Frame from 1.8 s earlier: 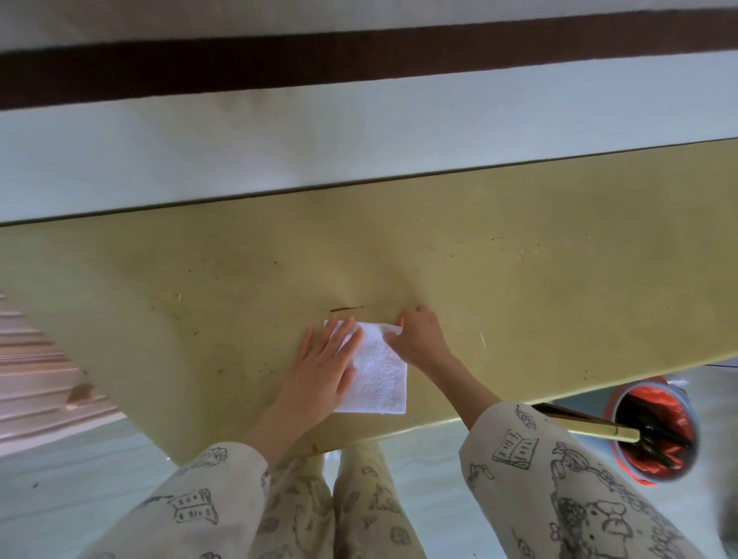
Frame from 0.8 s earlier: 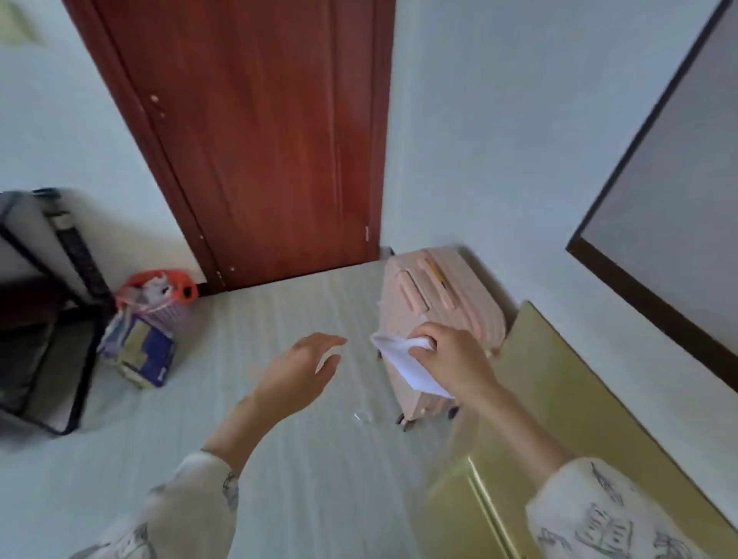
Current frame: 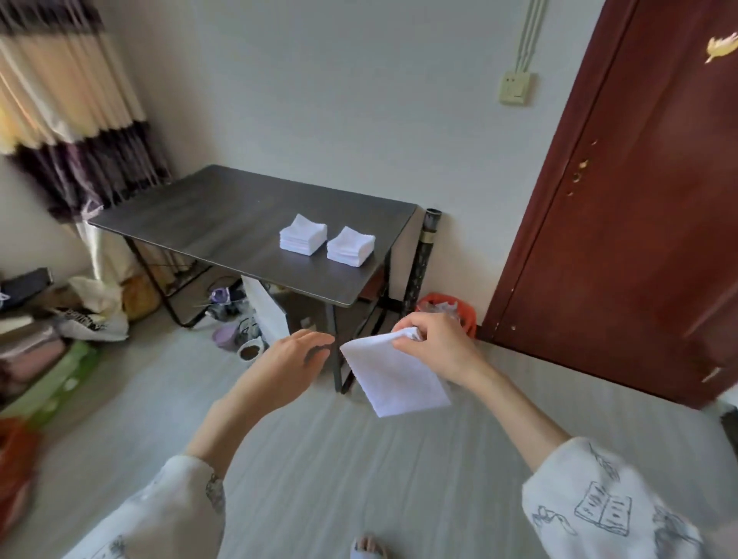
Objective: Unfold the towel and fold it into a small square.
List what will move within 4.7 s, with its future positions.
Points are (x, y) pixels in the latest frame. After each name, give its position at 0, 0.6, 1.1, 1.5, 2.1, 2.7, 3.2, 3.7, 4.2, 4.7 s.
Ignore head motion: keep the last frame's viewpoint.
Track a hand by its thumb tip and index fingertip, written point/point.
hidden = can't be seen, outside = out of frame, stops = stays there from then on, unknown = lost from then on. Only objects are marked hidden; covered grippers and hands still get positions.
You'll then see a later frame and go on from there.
folded white towel: (394, 375) (288, 236) (258, 202) (287, 210) (300, 225) (299, 219) (301, 233) stops
left hand: (326, 346)/(336, 334) (279, 229)/(279, 216) (265, 187)/(260, 198) (284, 197)/(290, 202) (295, 213)/(293, 220) (293, 211)/(299, 209) (300, 230)/(305, 226) (308, 218)/(311, 223) (322, 225)/(318, 235) (321, 227)/(312, 237)
right hand: (397, 338)/(391, 337) (278, 214)/(277, 215) (269, 182)/(273, 185) (303, 211)/(304, 214) (320, 221)/(325, 226) (309, 220)/(318, 220) (305, 230)/(316, 233) (311, 231)/(324, 234) (304, 241)/(298, 254) (306, 240)/(298, 231)

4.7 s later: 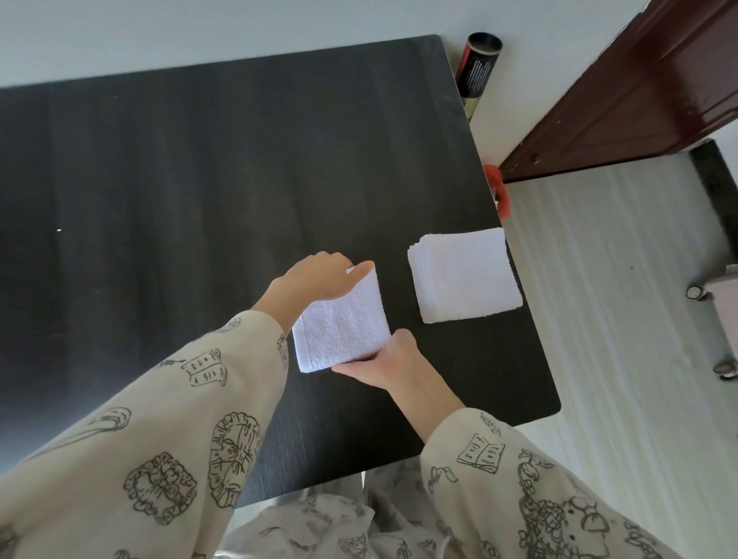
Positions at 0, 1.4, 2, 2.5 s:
left hand: (369, 262)/(342, 280) (449, 265)/(436, 237) (426, 256)/(433, 261) (428, 241)/(404, 229)
right hand: (380, 330)/(362, 335) (462, 255)/(461, 234) (500, 228)/(477, 248) (498, 229)/(470, 255)

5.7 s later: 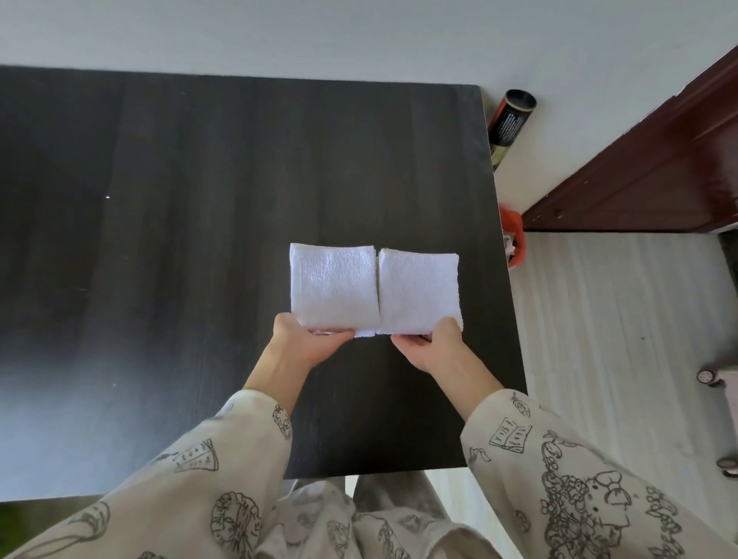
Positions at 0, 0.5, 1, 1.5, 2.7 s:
folded white towel: hidden (330, 184) (323, 101) (320, 70) (321, 75)
stack of folded white towels: hidden (332, 194) (324, 111) (322, 81) (320, 86)
stack of folded white towels: hidden (408, 194) (394, 120) (390, 83) (388, 95)

